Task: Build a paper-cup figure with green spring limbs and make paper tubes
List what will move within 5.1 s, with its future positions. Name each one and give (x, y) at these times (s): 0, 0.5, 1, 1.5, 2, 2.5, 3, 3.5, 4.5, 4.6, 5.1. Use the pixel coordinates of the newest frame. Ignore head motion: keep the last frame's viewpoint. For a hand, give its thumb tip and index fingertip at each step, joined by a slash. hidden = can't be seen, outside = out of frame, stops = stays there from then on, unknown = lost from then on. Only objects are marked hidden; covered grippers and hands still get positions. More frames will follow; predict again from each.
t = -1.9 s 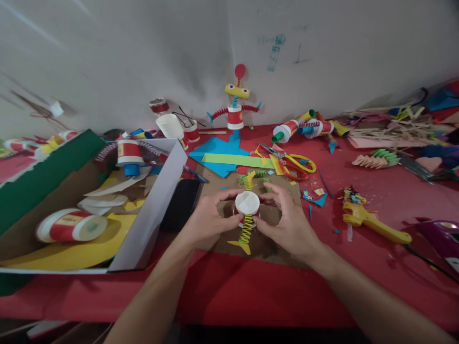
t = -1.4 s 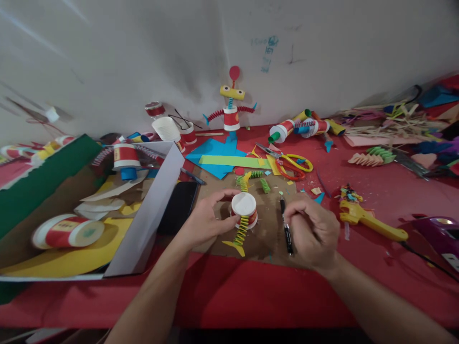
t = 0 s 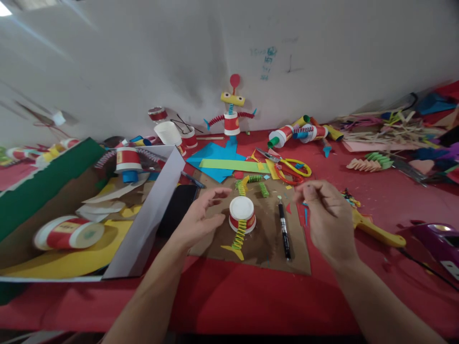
red and white paper cup with yellow-green spring arms: (242, 214) (242, 214) (238, 222) (238, 224) (239, 225) (239, 225) (239, 224) (241, 223) stops
left hand: (229, 213)/(233, 194) (235, 207)/(237, 199) (229, 213)/(233, 205) (228, 216)/(234, 208) (230, 217)/(235, 209) (232, 217)/(237, 209) (233, 218)/(238, 209) (233, 216)/(238, 208) (238, 216)/(242, 208) stops
right hand: (302, 188)/(299, 191) (273, 202)/(266, 202) (253, 227)/(247, 215) (262, 217)/(252, 218) (269, 209)/(263, 210) (284, 203)/(283, 220) (282, 200)/(279, 215) (265, 213)/(262, 207) (248, 230)/(251, 211) stops

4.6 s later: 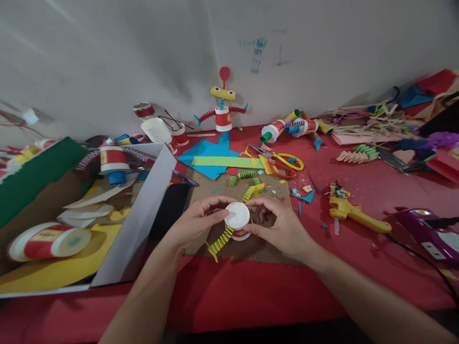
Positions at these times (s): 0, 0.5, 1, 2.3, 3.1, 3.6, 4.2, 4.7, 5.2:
yellow hot glue gun: (350, 212) (350, 212) (350, 212) (358, 206) (301, 228) (301, 232) (301, 234) (299, 234) (328, 223)
right hand: (244, 226)/(245, 207) (243, 225)/(245, 208) (255, 218)/(254, 206) (362, 215)/(359, 212) (292, 240)/(282, 238) (292, 245)/(292, 257) (293, 245)/(286, 250) (293, 247)/(286, 249) unknown

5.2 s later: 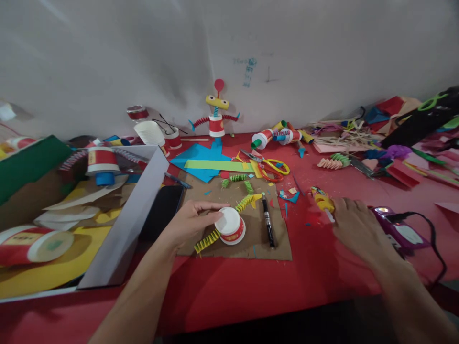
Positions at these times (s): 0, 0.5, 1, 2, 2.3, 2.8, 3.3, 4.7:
yellow hot glue gun: (309, 219) (329, 210) stops

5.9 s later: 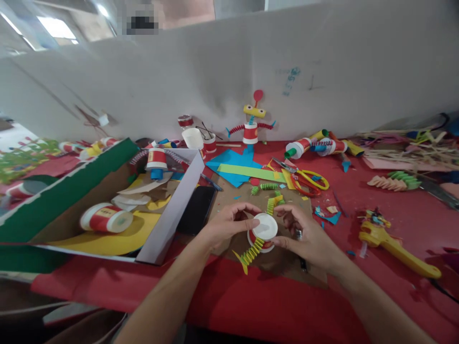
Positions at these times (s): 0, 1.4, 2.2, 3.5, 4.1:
left hand: (261, 220)/(261, 211) (264, 220)/(262, 213) (263, 222)/(261, 215) (259, 222)/(259, 215) (253, 214)/(255, 209)
right hand: (270, 233)/(273, 209) (270, 231)/(271, 213) (270, 230)/(270, 213) (272, 232)/(269, 210) (288, 214)/(288, 223)

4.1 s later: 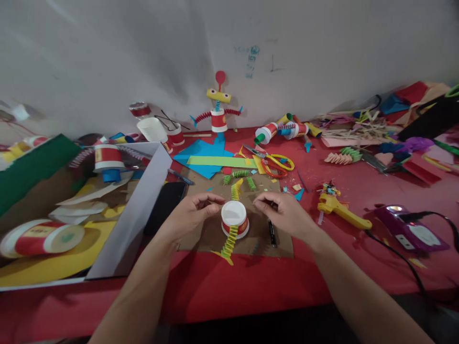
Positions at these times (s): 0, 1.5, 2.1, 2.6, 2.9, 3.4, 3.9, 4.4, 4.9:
red and white paper cup with yellow-green spring arms: (235, 219) (236, 201) stops
black marker pen: (272, 232) (269, 192) hidden hidden hidden hidden hidden hidden hidden
left hand: (222, 208)/(225, 203) (242, 215)/(227, 205) (213, 205)/(212, 199) (221, 207)/(225, 184) (221, 205)/(221, 188) (223, 200)/(224, 191) (223, 198)/(226, 193) stops
right hand: (256, 203)/(257, 211) (253, 199)/(257, 182) (246, 205)/(238, 191) (241, 208)/(242, 182) (244, 208)/(243, 185) (255, 198)/(251, 190) stops

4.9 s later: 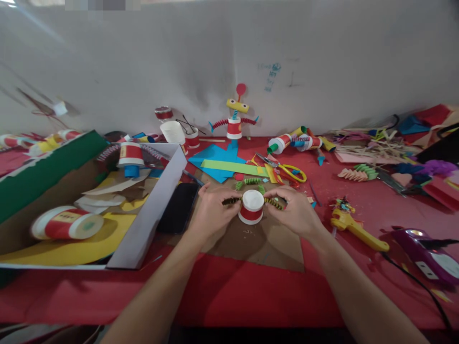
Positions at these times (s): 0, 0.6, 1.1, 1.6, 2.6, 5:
yellow hot glue gun: (351, 224) (351, 224) (351, 224) (351, 224) hidden (240, 202)
left hand: (237, 202)/(243, 199) (198, 172)/(195, 164) (232, 205)/(232, 185) (237, 205)/(233, 185) (233, 209)/(237, 196) (233, 205)/(238, 200)
right hand: (268, 203)/(262, 199) (281, 190)/(277, 189) (278, 188)/(276, 189) (298, 186)/(296, 193) unknown

